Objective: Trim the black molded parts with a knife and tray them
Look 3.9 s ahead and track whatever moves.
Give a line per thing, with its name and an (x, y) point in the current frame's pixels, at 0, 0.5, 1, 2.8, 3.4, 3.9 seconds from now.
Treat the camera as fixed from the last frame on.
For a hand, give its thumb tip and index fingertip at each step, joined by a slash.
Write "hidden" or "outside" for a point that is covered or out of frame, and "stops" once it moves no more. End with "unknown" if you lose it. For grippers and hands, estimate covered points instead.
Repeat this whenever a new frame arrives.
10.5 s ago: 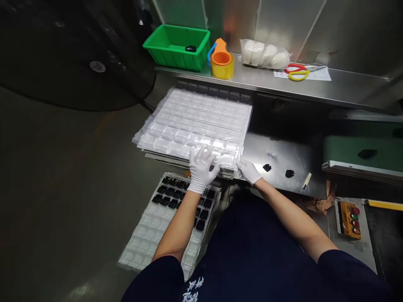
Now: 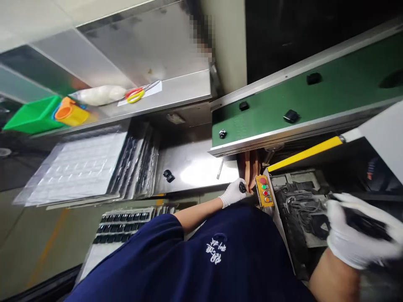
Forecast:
small black plastic insert: (242, 187) (191, 175) hidden (190, 178) stops
black molded shell: (244, 106) (244, 106) (244, 106) (244, 106) (243, 105) (230, 115)
left hand: (242, 189)/(238, 183) (192, 177)/(188, 171) (190, 153)/(192, 147) (196, 152)/(199, 155) (236, 115)/(247, 109) (231, 121)/(232, 117)

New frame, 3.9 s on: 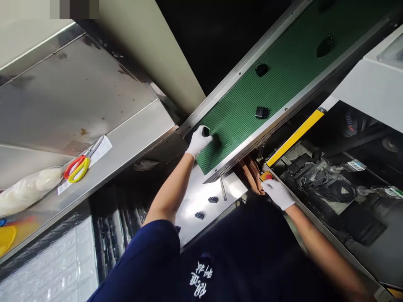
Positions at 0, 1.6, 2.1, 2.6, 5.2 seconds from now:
black molded shell: (206, 132) (162, 234) (162, 238) (170, 232) hidden
slim trimming knife: (224, 190) (221, 187) (222, 188) (222, 197) outside
left hand: (211, 138)/(210, 133) (170, 233)/(172, 224) (169, 237)/(169, 228) (176, 232)/(178, 219) unknown
right hand: (263, 183)/(262, 188) (203, 200)/(207, 196) (201, 208)/(204, 203) (195, 214)/(202, 215) outside

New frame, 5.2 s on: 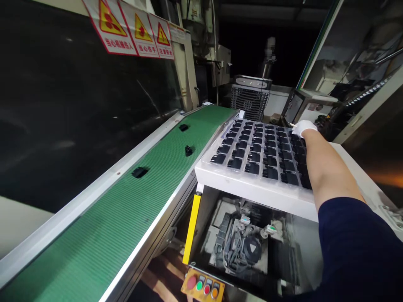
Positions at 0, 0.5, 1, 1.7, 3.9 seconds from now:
slim trimming knife: (292, 125) (255, 181) outside hidden hidden

